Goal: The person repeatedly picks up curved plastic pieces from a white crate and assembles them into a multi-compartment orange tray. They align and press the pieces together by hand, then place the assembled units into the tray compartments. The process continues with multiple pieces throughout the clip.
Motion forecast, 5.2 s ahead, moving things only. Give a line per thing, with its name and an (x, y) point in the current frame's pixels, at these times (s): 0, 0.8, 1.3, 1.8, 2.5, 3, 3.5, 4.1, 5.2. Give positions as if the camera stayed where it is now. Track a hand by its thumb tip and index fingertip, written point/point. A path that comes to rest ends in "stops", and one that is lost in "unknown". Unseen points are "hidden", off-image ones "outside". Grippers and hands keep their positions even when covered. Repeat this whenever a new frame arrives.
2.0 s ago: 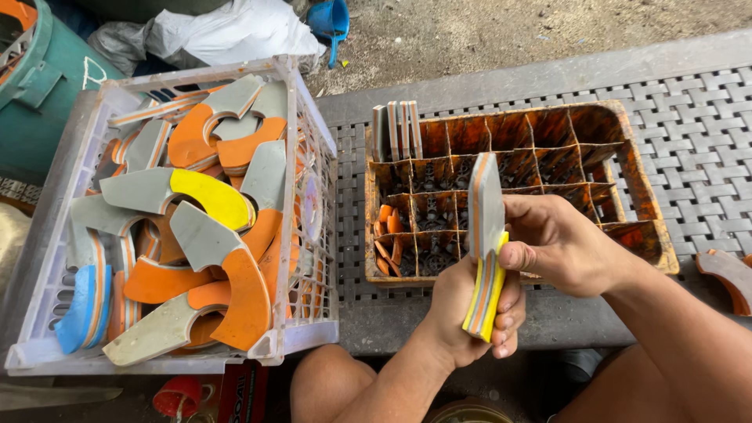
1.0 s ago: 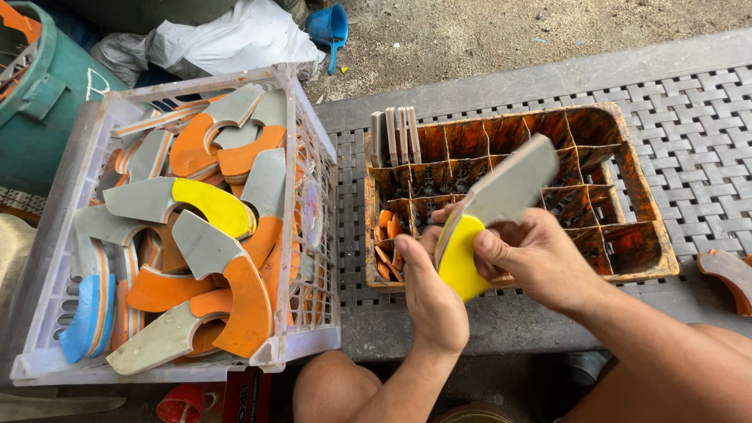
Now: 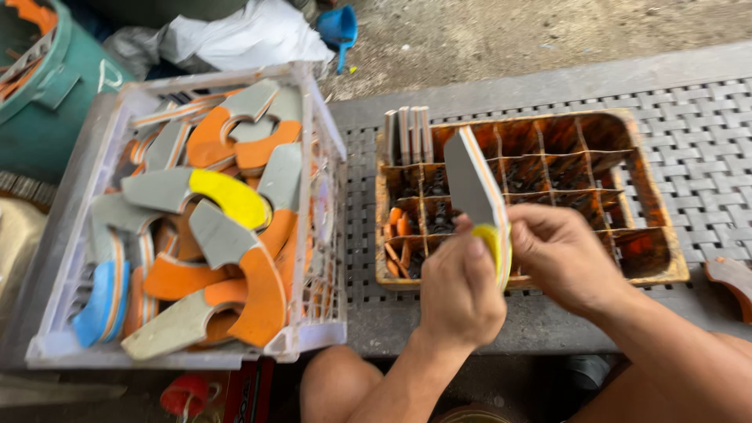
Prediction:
gray layered curved piece with yellow grip: (485, 209) (393, 122) (153, 96) (190, 96) stops
gray layered curved piece: (427, 134) (427, 134) (427, 134) (427, 134) (438, 129) (416, 151) (358, 169) (345, 160) (364, 176)
left hand: (481, 240)/(507, 258) (459, 296)/(429, 257) (500, 303)/(488, 294) (506, 334)/(484, 322) (499, 317)/(470, 304) (406, 214)/(353, 173) (363, 207)/(357, 182) (360, 193)/(358, 173) (381, 202)/(389, 186)
right hand: (517, 229)/(485, 229) (387, 123)/(389, 108) (153, 82)/(142, 82) (273, 59)/(293, 45) (444, 128)/(447, 108) (441, 115)/(466, 128) (409, 232)/(407, 221) (408, 252)/(412, 242) (503, 186)/(494, 155)

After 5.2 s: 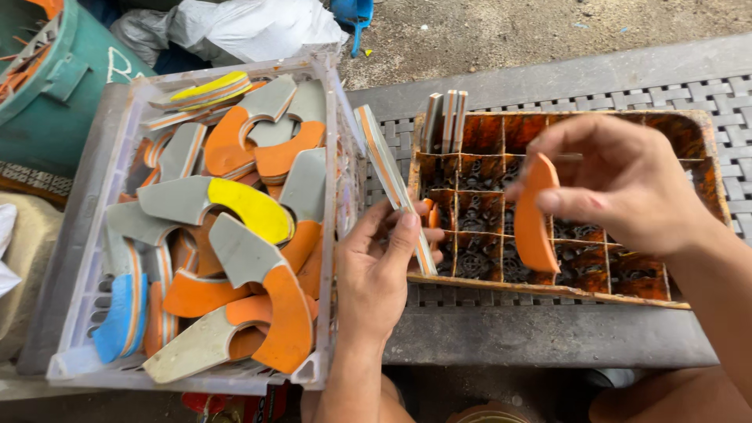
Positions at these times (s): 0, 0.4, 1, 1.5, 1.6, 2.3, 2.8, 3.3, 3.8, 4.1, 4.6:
gray layered curved piece: (391, 186) (484, 220) (503, 247) (547, 261) (554, 275) (617, 236) (579, 221) (569, 223) (559, 221) (551, 216) (551, 213)
curved orange grip piece: (535, 214) (558, 261) (544, 270) (504, 283) (513, 288) (535, 248) (534, 246) (530, 245) (529, 235) stops
left hand: (411, 215)/(416, 195) (496, 253)/(503, 237) (516, 272)/(531, 259) (538, 286)/(528, 264) (540, 289)/(539, 261) (537, 283)/(525, 267) (554, 268)/(531, 246) (545, 265)/(532, 247) (539, 264)/(528, 250) (541, 270)/(532, 247) (542, 271)/(529, 248)
right hand: (546, 199)/(534, 164) (578, 241)/(545, 215) (538, 240)/(529, 232) (543, 291)/(519, 256) (542, 287)/(521, 248) (608, 258)/(569, 234) (554, 244)/(538, 212) (548, 243)/(537, 212) (542, 248)/(533, 213) (541, 244)/(532, 207) (542, 239)/(532, 203)

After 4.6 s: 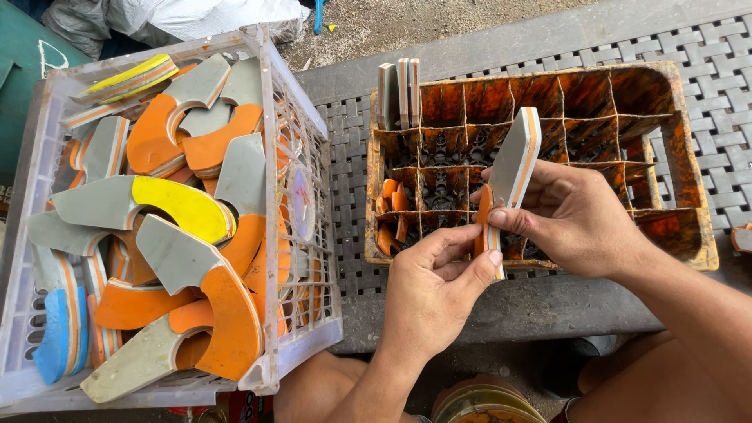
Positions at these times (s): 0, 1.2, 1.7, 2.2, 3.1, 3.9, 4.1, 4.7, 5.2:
gray layered curved piece: (506, 190) (504, 196) (487, 196) (581, 223) (497, 195) (499, 200) (500, 193) (327, 187) (292, 181)
curved orange grip piece: (483, 219) (480, 220) (463, 232) (517, 259) hidden hidden (474, 242) (369, 228) (336, 232)
left hand: (494, 254)/(485, 230) (492, 249)/(490, 236) (462, 254)/(448, 203) (517, 284)/(525, 272) (484, 243)/(463, 248) (508, 255)/(490, 228) (515, 260)/(514, 242) (348, 202)/(352, 176) (310, 199)/(304, 163)
right hand: (497, 219)/(489, 181) (491, 221)/(487, 191) (492, 220)/(484, 192) (559, 237)/(517, 199) (491, 226)/(464, 218) (495, 249)/(471, 237) (508, 227)/(477, 216) (418, 243)/(403, 213) (397, 246)/(382, 236)

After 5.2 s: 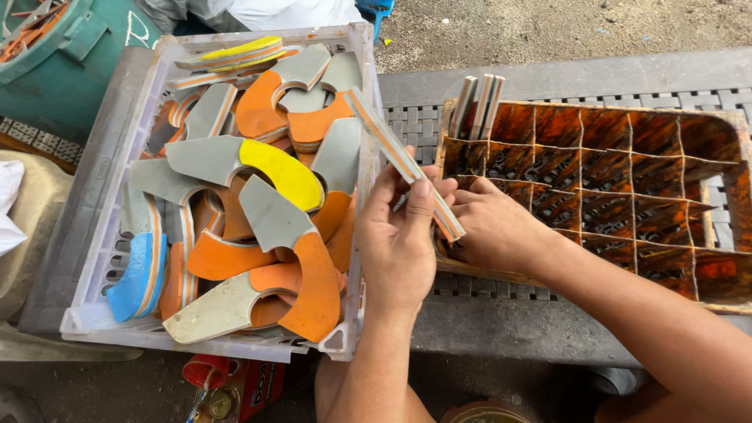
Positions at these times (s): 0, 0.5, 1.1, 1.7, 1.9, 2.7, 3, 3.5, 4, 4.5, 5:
gray layered curved piece: (404, 165) (414, 159) (553, 230) (561, 231) (561, 232) (583, 234) (570, 230) (577, 203) (614, 216) (603, 213) (606, 206)
curved orange grip piece: (437, 219) (441, 221) (553, 287) (564, 290) (565, 291) (557, 258) (553, 259) hidden hidden hidden hidden
curved orange grip piece: hidden (478, 207) (576, 269) (581, 273) (581, 274) (582, 296) (576, 295) (575, 254) (602, 273) (588, 266) (590, 250)
left hand: (423, 183)/(415, 150) (430, 183)/(434, 159) (557, 249)/(557, 223) (567, 255)/(564, 225) (569, 258)/(562, 225) (584, 280)/(538, 208) (581, 275)/(530, 204) (587, 276)/(567, 260) (633, 319)/(601, 261) (615, 329)/(579, 289) (619, 320)/(584, 268)
right hand: (464, 246)/(451, 234) (489, 231)/(480, 198) (587, 259)/(569, 225) (588, 255)/(565, 226) (587, 255)/(563, 231) (584, 254)/(562, 224) (574, 252)/(558, 234) (597, 237)/(586, 231) (642, 255)/(625, 230) (611, 245)/(635, 253) (626, 214)/(634, 218)

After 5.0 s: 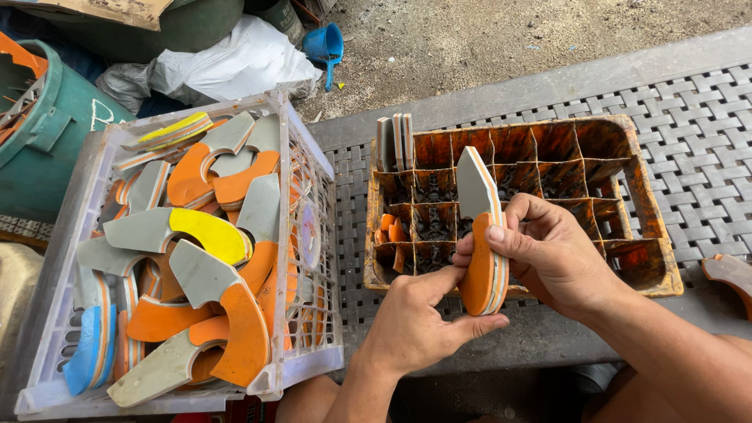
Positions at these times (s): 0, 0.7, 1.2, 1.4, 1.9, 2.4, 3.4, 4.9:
gray layered curved piece: (484, 223) (480, 219) (492, 222) (521, 257) (471, 240) (480, 252) (432, 278) (121, 186)
curved orange grip piece: hidden hidden (454, 261) (479, 306) (459, 258) (478, 285) (421, 297) hidden
curved orange grip piece: (478, 266) (473, 267) (469, 263) (493, 308) (492, 290) (491, 274) (439, 324) (134, 159)
left hand: (505, 328)/(484, 281) (499, 325)/(478, 270) (468, 276)/(446, 251) (472, 304)/(483, 283) (484, 282)/(481, 267) (504, 300)/(503, 293) (411, 250)/(444, 250) (487, 375)/(485, 352)
right hand: (498, 229)/(509, 231) (496, 238)/(501, 220) (490, 243)/(471, 230) (523, 282)/(495, 269) (458, 259)/(448, 242) (514, 231)/(469, 243) (418, 316)/(407, 266) (207, 135)/(218, 106)

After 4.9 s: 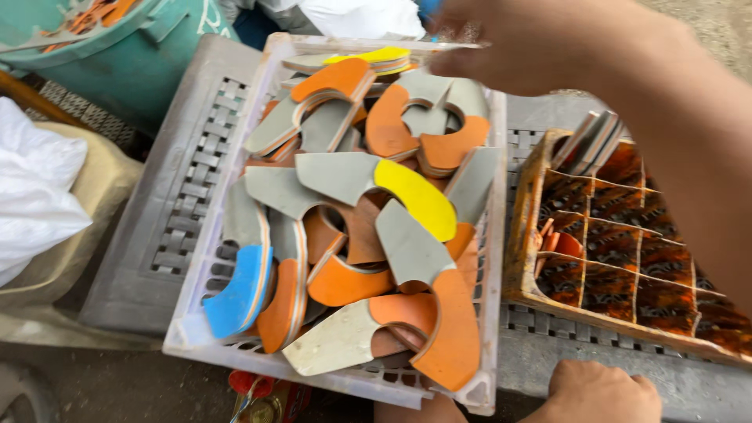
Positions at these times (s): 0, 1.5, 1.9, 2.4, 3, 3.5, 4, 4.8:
gray layered curved piece: (590, 142) (590, 142) (590, 142) (590, 142) (544, 185) outside (698, 234) (646, 204)
left hand: (646, 413)/(624, 384) (662, 329)/(646, 303) (642, 325)/(621, 322) (653, 329)/(628, 333) (563, 187)/(535, 170) (584, 197)/(534, 176) (705, 278)/(648, 227) (677, 256)/(641, 234)
right hand: (441, 69)/(451, 37) (613, 139)/(621, 114) (611, 141)/(617, 123) (599, 145)/(609, 120) (566, 196)/(560, 162) outside outside (571, 295)/(578, 291)

